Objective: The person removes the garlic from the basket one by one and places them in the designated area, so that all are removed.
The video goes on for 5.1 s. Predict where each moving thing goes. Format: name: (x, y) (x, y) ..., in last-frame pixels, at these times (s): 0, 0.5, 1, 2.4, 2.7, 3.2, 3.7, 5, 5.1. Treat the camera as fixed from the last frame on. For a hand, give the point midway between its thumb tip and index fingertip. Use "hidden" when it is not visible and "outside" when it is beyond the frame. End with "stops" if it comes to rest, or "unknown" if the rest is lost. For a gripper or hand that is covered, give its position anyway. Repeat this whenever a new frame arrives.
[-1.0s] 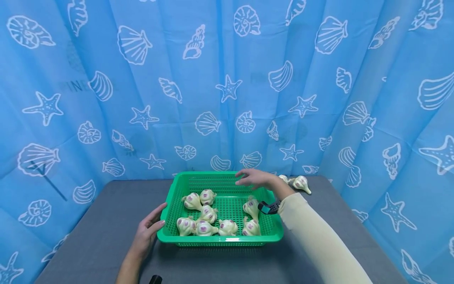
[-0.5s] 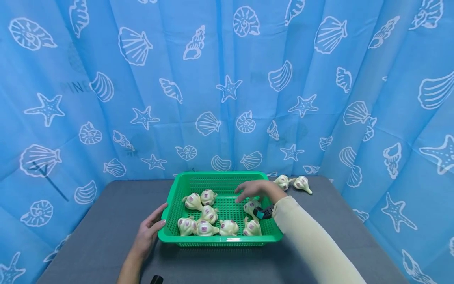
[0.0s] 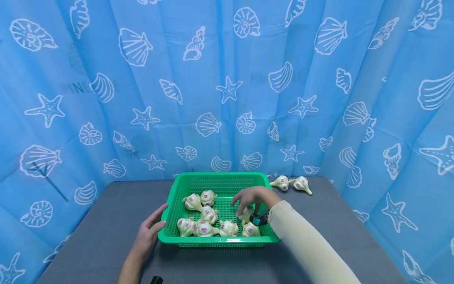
white garlic bulb: (245, 213) (242, 214) (241, 211) (248, 199) (251, 192) (267, 179) (282, 177) (289, 197) (288, 197)
right hand: (237, 210) (237, 209) (238, 206) (251, 193) (258, 187) (275, 176) (291, 174) (297, 194) (297, 194)

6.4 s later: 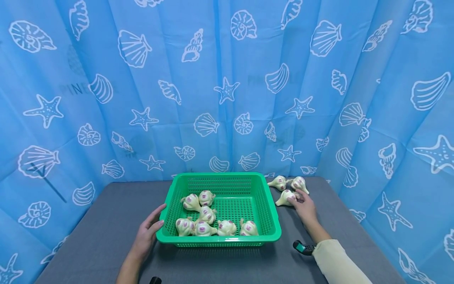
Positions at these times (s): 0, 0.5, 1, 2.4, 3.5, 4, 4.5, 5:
right hand: (297, 194) (296, 193) (295, 192) (314, 180) (269, 157) (251, 167) (237, 184) (226, 202)

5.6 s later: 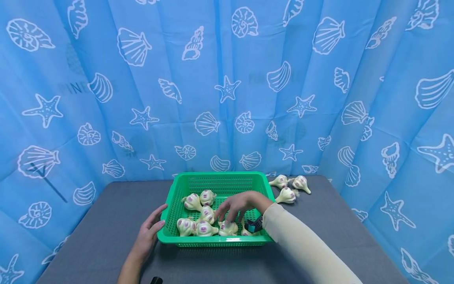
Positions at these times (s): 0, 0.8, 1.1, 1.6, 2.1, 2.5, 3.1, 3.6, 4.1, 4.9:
white garlic bulb: (228, 229) (228, 229) (230, 229) (231, 226) (236, 214) (241, 205) (252, 189) (268, 184) (285, 188) (303, 201)
right hand: (224, 221) (226, 229) (228, 229) (230, 224) (237, 210) (244, 201) (257, 185) (275, 181) (291, 184) (308, 199)

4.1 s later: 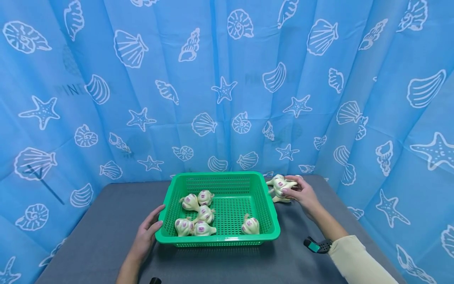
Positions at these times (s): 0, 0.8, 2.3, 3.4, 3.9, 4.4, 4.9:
white garlic bulb: (282, 187) (299, 200) (307, 201) (301, 195) stops
right hand: (287, 183) (305, 198) (315, 202) (310, 196) (314, 197) (315, 184) (303, 170)

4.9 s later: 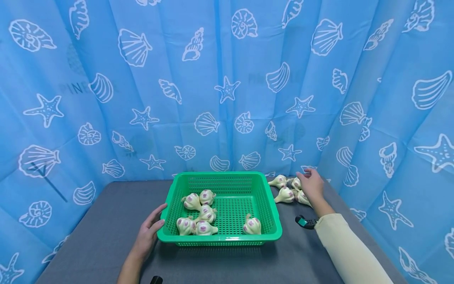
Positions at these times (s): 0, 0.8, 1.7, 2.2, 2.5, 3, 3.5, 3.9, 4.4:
right hand: (306, 171) (275, 160) (248, 175) (239, 195) (236, 206) (238, 218) (240, 227) (241, 229) (244, 233)

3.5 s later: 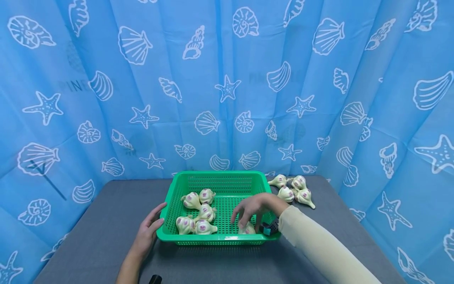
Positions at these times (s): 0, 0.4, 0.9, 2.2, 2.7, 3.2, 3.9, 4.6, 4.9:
white garlic bulb: (247, 228) (246, 228) (245, 230) (253, 194) (266, 183) (281, 175) (304, 174) (320, 184) (324, 189)
right hand: (240, 226) (241, 229) (243, 232) (254, 191) (271, 178) (288, 171) (312, 169) (327, 178) (331, 183)

